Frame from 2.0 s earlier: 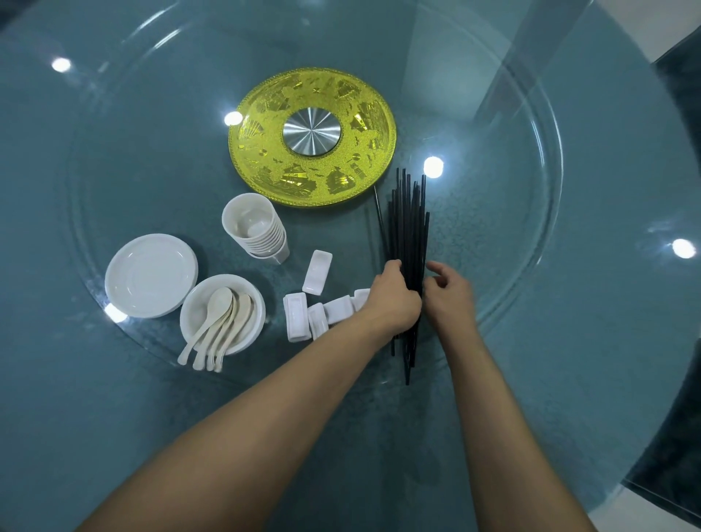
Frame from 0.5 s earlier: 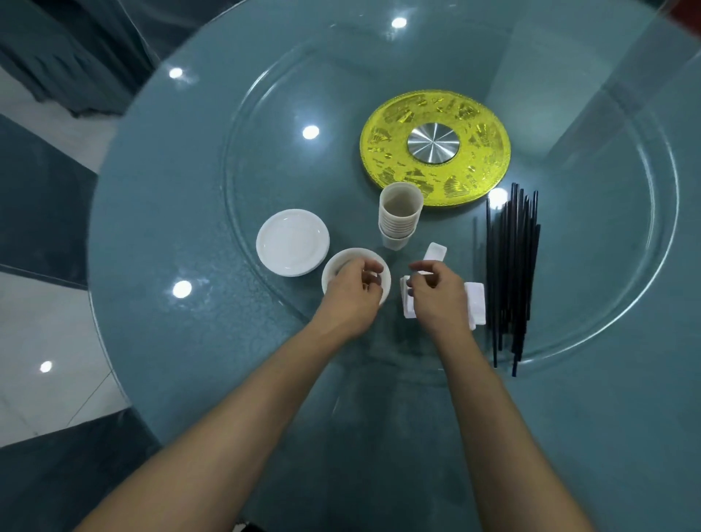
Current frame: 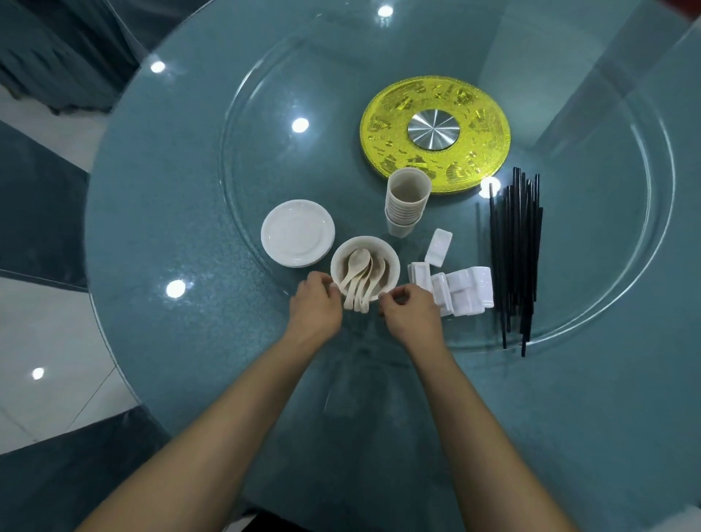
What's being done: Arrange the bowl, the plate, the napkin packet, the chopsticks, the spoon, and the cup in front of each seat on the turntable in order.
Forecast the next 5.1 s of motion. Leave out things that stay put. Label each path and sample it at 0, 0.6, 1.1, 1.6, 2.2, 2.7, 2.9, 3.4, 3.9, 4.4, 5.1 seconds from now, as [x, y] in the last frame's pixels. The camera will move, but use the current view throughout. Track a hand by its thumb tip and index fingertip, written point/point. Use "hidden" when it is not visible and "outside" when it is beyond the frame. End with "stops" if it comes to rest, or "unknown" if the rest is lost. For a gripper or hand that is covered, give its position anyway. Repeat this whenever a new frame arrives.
stack of cream soup spoons: [361, 279] [363, 277] [363, 275] [366, 270] [415, 273] [409, 277] [405, 276] [394, 273] [394, 278] [388, 281] [389, 268]
left hand: [331, 284]/[330, 282] [347, 300]/[357, 307] [360, 302]/[366, 308] [373, 301]/[374, 302] [416, 312]/[414, 311] [403, 313]/[403, 314] [393, 312]/[396, 310] [384, 309]/[389, 307] [396, 314]/[403, 320] [392, 311]/[384, 304] [341, 311]/[346, 307]
right hand: [381, 294]/[383, 300] [372, 304]/[368, 305] [365, 286]/[366, 304] [375, 292]/[373, 303] [423, 306]/[423, 310] [410, 307]/[407, 309] [399, 306]/[396, 308] [391, 303]/[389, 307] [403, 306]/[403, 309] [401, 305]/[401, 307] [376, 288]/[377, 293]

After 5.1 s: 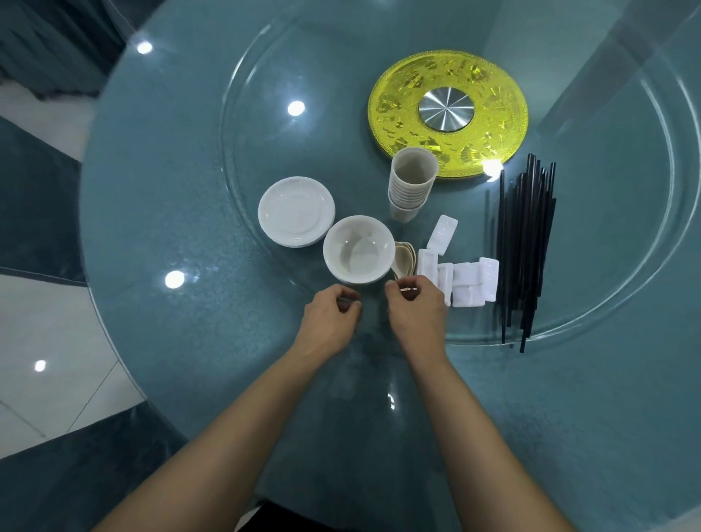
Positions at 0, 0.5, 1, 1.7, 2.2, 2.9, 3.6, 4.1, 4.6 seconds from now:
small white plate: [296, 211] [296, 211] [296, 211] [294, 209] [289, 217] [285, 217] [276, 222] [276, 249] [263, 307]
small white bowl: [359, 249] [351, 246] [347, 243] [348, 244] [350, 244] [350, 240] [351, 246] [345, 240] [262, 294]
left hand: [355, 305]/[360, 300] [288, 268]/[294, 271] [268, 228]/[264, 243] [268, 231]/[269, 241] [256, 233]/[261, 235] [254, 233]/[256, 236] [243, 240]/[247, 245] [244, 273]/[247, 278] [233, 321]/[239, 322]
right hand: [392, 280]/[394, 285] [381, 266]/[388, 282] [377, 268]/[383, 282] [382, 270]/[379, 282] [386, 265]/[383, 276] [387, 252]/[385, 269] [395, 253]/[399, 255] [380, 254]/[382, 255] [307, 289]/[311, 290]

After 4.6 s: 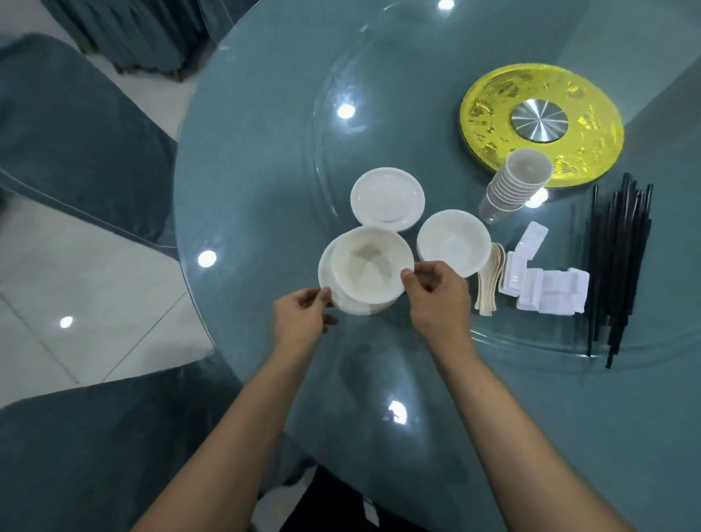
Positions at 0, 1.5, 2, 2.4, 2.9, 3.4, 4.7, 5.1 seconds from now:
small white plate: [355, 281] [299, 306] [293, 290] [292, 280] [291, 268] stops
small white bowl: [371, 264] [294, 294] [288, 281] [287, 271] [284, 261] stops
left hand: [325, 289]/[330, 292] [261, 314]/[266, 316] [252, 304]/[255, 303] [251, 297]/[255, 289] [251, 299]/[253, 284] [283, 298]/[289, 290] [470, 308]/[483, 307] [481, 303]/[495, 302]
right hand: [408, 268]/[412, 270] [332, 305]/[328, 296] [322, 290]/[323, 283] [315, 288]/[323, 277] [319, 290]/[323, 269] [343, 288]/[347, 265] [527, 322]/[526, 311] [541, 298]/[548, 298]

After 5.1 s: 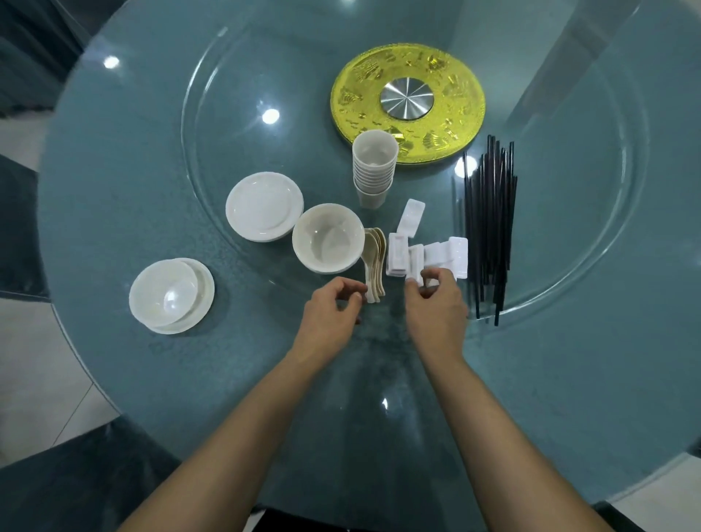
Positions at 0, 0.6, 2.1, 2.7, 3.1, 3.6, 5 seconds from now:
white rectangular chopstick rest: [415, 264] [414, 265] [393, 303] [322, 323] [267, 340] [245, 342] [238, 341]
left hand: [357, 293]/[368, 289] [370, 286]/[380, 282] [377, 315]/[378, 303] [317, 340]/[310, 341] [258, 352]/[253, 353] [229, 356]/[226, 351] [259, 344]/[263, 337]
right hand: [413, 275]/[422, 273] [417, 273]/[424, 278] [410, 301]/[417, 292] [325, 337]/[323, 326] [273, 352]/[268, 338] [256, 350]/[252, 343] [287, 328]/[283, 322]

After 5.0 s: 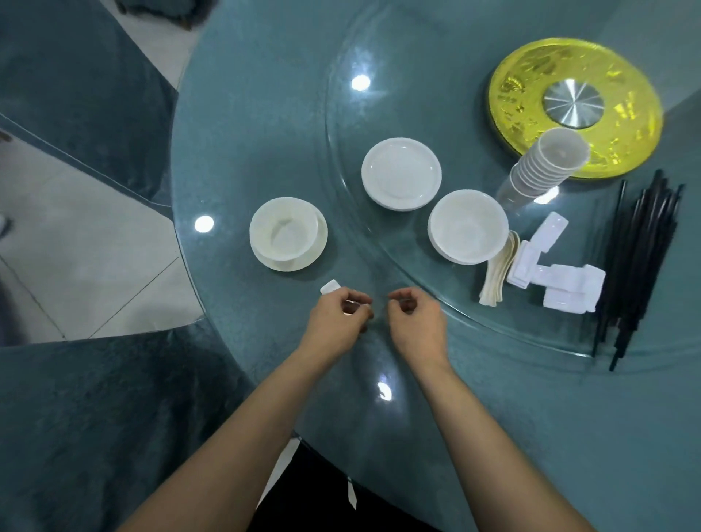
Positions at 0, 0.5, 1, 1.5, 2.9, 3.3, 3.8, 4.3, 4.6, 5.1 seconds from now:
black chopstick: hidden hidden hidden hidden [670, 269] [670, 291] [622, 298] [631, 298] [664, 301] [644, 299]
black chopstick: hidden hidden hidden hidden [663, 273] [663, 292] [617, 301] [625, 311] [610, 326] [664, 345]
left hand: [367, 310]/[372, 304] [460, 325]/[469, 323] [556, 345]/[566, 347] [578, 330]/[591, 332] [578, 324]/[588, 324] [590, 333]/[601, 336] [601, 351]/[591, 342] [601, 342]/[606, 338] [598, 339]/[603, 329] [578, 340]/[585, 328]
right hand: [397, 303]/[393, 296] [499, 330]/[492, 323] [602, 360]/[598, 354] [655, 330]/[653, 333] [647, 316]/[637, 330] [648, 337]/[638, 342] [595, 373]/[591, 375] [644, 391]/[645, 389] [671, 390]/[677, 391] outside

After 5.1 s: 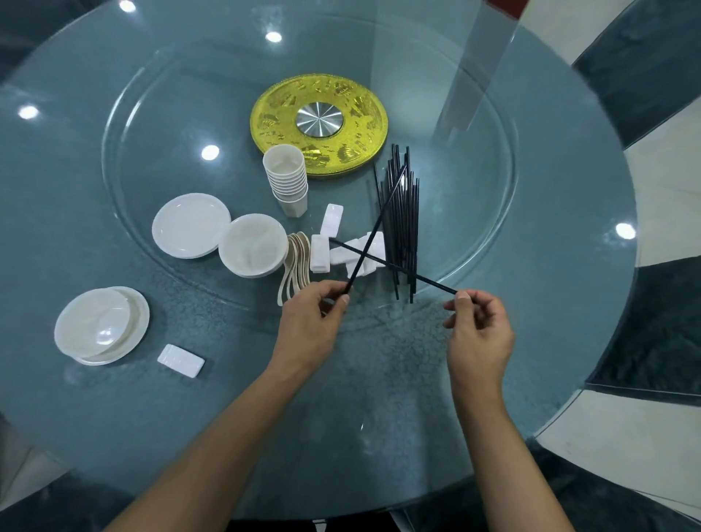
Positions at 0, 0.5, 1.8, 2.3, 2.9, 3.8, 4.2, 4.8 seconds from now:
black chopstick: [369, 243] [382, 280] [389, 308] [376, 269] [343, 326] [298, 409] [229, 405] [152, 403]
black chopstick: [399, 269] [391, 320] [392, 308] [429, 324] [370, 365] [301, 412] [229, 410] [155, 402]
left hand: [345, 295]/[348, 283] [352, 324]/[358, 314] [324, 370]/[326, 361] [296, 317]/[301, 312] [299, 300]/[302, 307] [272, 315]/[274, 327] [222, 360]/[226, 357] [158, 412]/[157, 397]
right hand: [464, 295]/[460, 296] [446, 272]/[447, 274] [443, 257]/[441, 263] [463, 255]/[458, 250] [324, 296]/[324, 292] [270, 331]/[277, 324] [231, 333]/[234, 325] [175, 339]/[180, 338]

